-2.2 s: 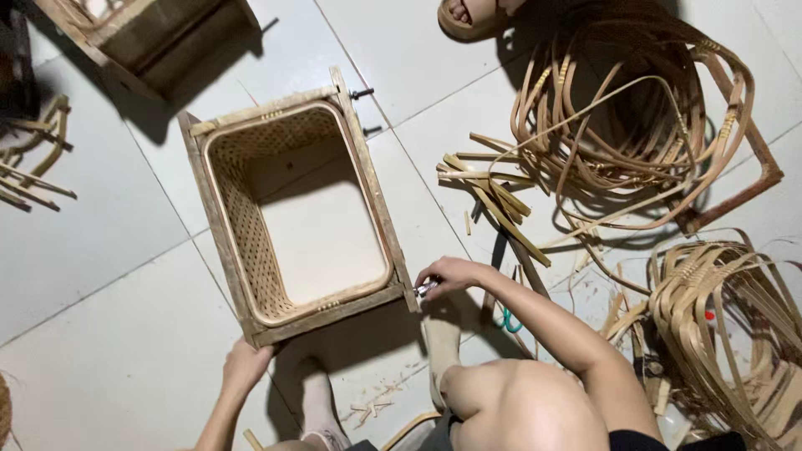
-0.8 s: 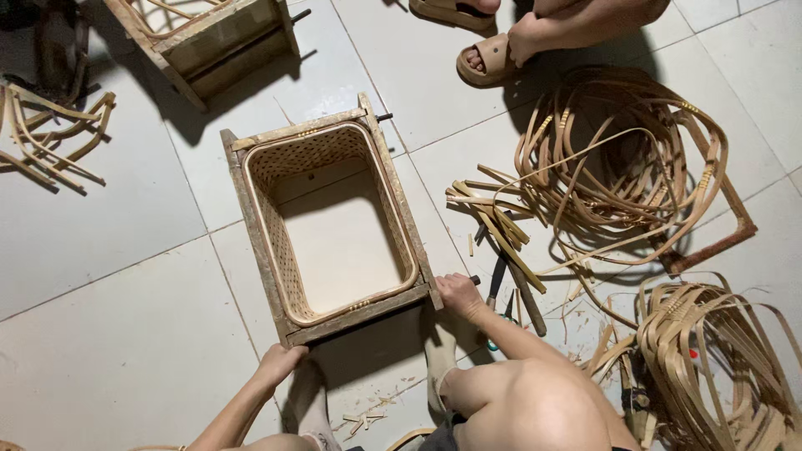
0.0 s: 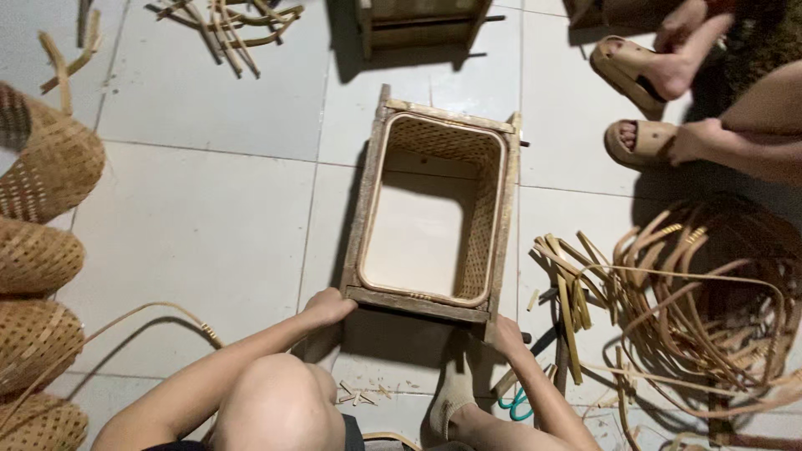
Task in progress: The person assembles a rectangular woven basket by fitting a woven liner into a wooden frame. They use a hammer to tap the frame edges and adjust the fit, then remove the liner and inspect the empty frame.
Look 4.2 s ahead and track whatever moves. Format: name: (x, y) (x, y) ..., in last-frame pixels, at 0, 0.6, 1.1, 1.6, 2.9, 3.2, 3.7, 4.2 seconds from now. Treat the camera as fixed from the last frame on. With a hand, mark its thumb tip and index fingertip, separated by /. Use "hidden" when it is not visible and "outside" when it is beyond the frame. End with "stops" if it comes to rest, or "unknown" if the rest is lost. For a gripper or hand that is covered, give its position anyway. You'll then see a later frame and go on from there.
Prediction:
metal socket wrench: (515, 337) (514, 331) (516, 330) hidden (536, 330) (538, 339) (531, 345) (515, 333)
left hand: (350, 305)/(341, 305) (351, 305)/(341, 307) (356, 300)/(343, 303) (353, 300)/(344, 285) (355, 293)/(359, 275) (352, 294)/(353, 277) (345, 298)/(333, 288) (337, 289)/(314, 297)
right hand: (471, 330)/(477, 321) (484, 321)/(482, 312) (482, 327)/(483, 316) (501, 320)/(503, 306) (499, 327)/(502, 312) (501, 327)/(503, 310) (501, 328)/(503, 312) (515, 345)/(508, 323)

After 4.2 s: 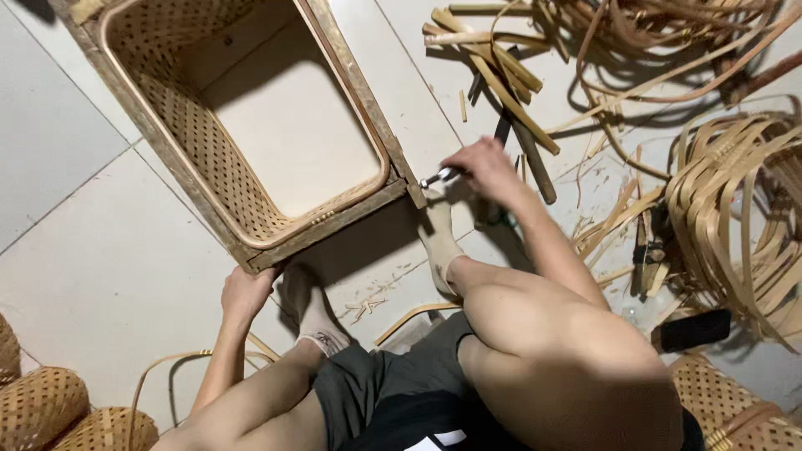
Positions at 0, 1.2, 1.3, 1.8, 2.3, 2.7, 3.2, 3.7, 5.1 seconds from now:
rectangular woven basket: (244, 106) (244, 106) (244, 106) (244, 106) (244, 106) (244, 106) (244, 106) (244, 106) (268, 104)
wooden mold frame: (247, 113) (247, 113) (247, 113) (250, 121) (255, 131) (269, 111) stops
metal socket wrench: (454, 172) (470, 140) stops
wooden-handled knife: (501, 133) (501, 133) (501, 133) (501, 133) (501, 133) (501, 133) (516, 176) hidden (360, 198)
left hand: (273, 261)/(265, 279) (273, 275)/(257, 282) (276, 280)/(254, 268) (274, 283)/(245, 258) (274, 289)/(243, 261) (293, 251)/(265, 215) (294, 234)/(298, 215) (287, 225)/(291, 214) (286, 230)/(290, 219)
right hand: (466, 177)/(445, 163) (434, 177)/(423, 171) (427, 194)/(418, 176) (404, 216)/(406, 169) (406, 218)/(411, 173) (458, 199)/(474, 164) (519, 192)/(521, 181) (609, 52)/(614, 8) (342, 213)/(331, 212)

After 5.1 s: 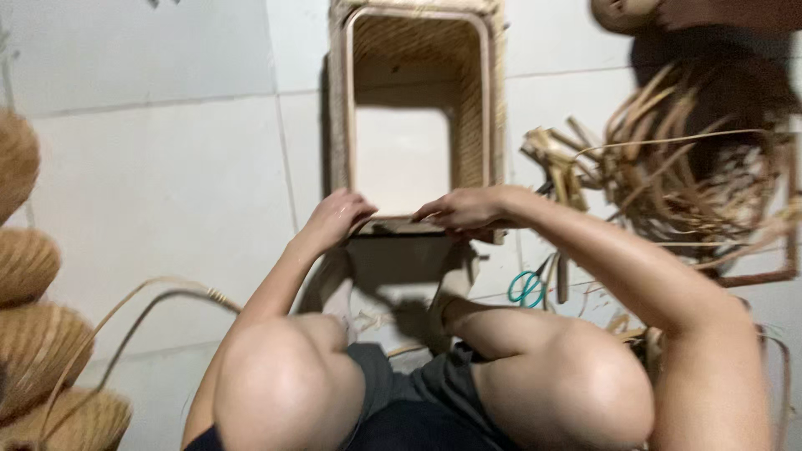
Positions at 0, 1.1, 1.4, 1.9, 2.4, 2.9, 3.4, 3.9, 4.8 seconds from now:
rectangular woven basket: (417, 119) (412, 116) (420, 117) (424, 130) (420, 128) (429, 125) (428, 125) (418, 129) (406, 134)
wooden-handled knife: (457, 223) (434, 220) (443, 226) outside (585, 92) outside outside outside outside
left hand: (365, 218)/(371, 211) (363, 220)/(367, 211) (367, 219)/(364, 211) (377, 228)/(375, 219) (368, 143)/(344, 106) (358, 141)/(348, 88) (356, 143)/(347, 88) (364, 114)/(372, 62) (390, 44)/(414, 23)
right hand: (430, 227)/(414, 222) (425, 229)/(405, 219) (446, 237)/(416, 219) outside (576, 104)/(569, 91) outside outside outside (481, 20)/(487, 20)

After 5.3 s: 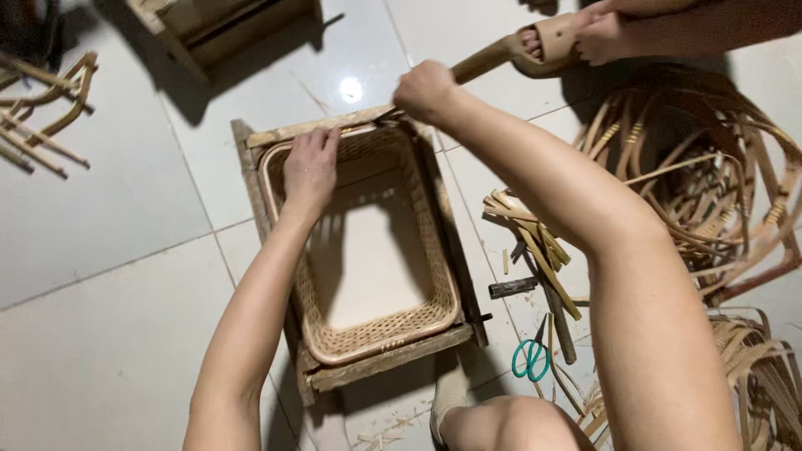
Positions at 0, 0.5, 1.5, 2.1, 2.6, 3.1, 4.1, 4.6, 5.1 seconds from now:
rectangular woven basket: (358, 241) (336, 223) (331, 219) (343, 231) (339, 222) (330, 219) (335, 221) (343, 221) (347, 217)
wooden mold frame: (360, 246) (360, 246) (333, 227) (343, 236) (341, 223) (346, 227) stops
wooden-handled knife: (441, 85) (487, 225) (466, 321) stops
left hand: (323, 157)/(333, 131) (397, 299)/(397, 271) (402, 327)/(400, 311) (395, 326)/(410, 313) (403, 331)/(405, 317) (273, 294)/(241, 252) (281, 295)/(251, 250) (290, 289)/(265, 252) (284, 276)/(271, 254)
right hand: (417, 105)/(428, 103) (471, 204)/(473, 203) (464, 325)/(462, 286) (460, 340)/(464, 296) (463, 339)/(464, 297) (424, 265)/(436, 223) (424, 256)/(423, 203) stops

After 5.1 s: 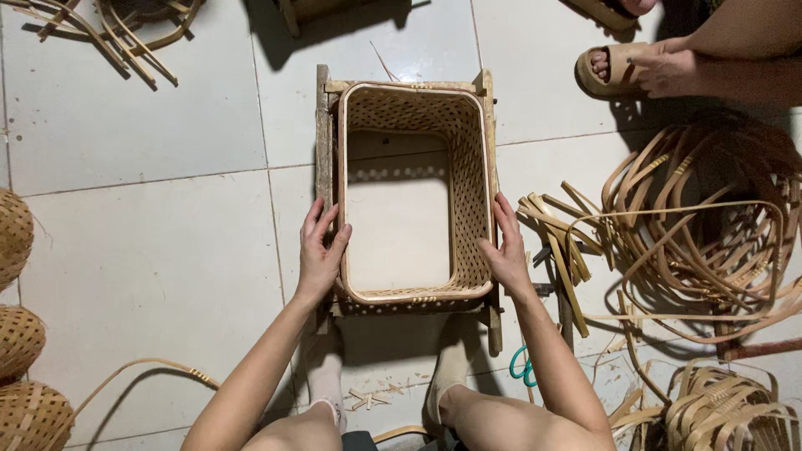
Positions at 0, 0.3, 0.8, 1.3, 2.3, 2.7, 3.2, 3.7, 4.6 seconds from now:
rectangular woven basket: (415, 192) (415, 193) (414, 192) (416, 189) (432, 179) (463, 123) (417, 144) (426, 143) (432, 155)
left hand: (349, 229)/(337, 208) (348, 229)/(337, 207) (358, 235)/(340, 202) (356, 229)/(336, 197) (363, 218)/(345, 183) (336, 237)/(322, 176) (308, 223)/(305, 171) (336, 247)/(321, 186) (330, 262)/(328, 183)
right hand: (481, 245)/(491, 200) (479, 245)/(490, 200) (480, 242)/(493, 193) (486, 241)/(497, 191) (508, 229)/(521, 179) (568, 228)/(580, 194) (540, 228)/(534, 173) (522, 231)/(531, 181) (499, 369)/(523, 332)

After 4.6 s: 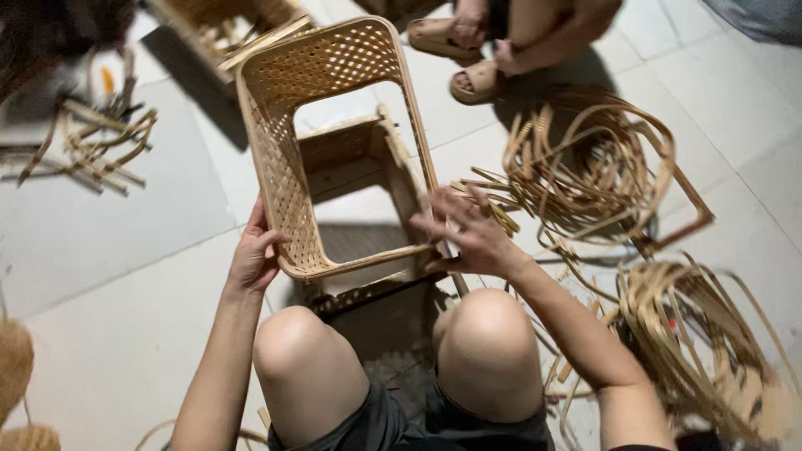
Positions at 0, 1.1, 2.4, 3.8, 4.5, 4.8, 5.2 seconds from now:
rectangular woven basket: (338, 148) (513, 187) (480, 209) hidden outside outside outside
wooden mold frame: (366, 210) (344, 205) (341, 204) (434, 235) stops
left hand: (286, 238)/(270, 185) (317, 289)/(342, 309) (317, 271)/(333, 269) (326, 261)/(342, 242) (318, 258)/(322, 236) (314, 255)/(312, 237) (320, 254)/(323, 235)
right hand: (427, 261)/(418, 214) (520, 270)/(536, 258) (500, 281)/(513, 262) outside outside outside outside

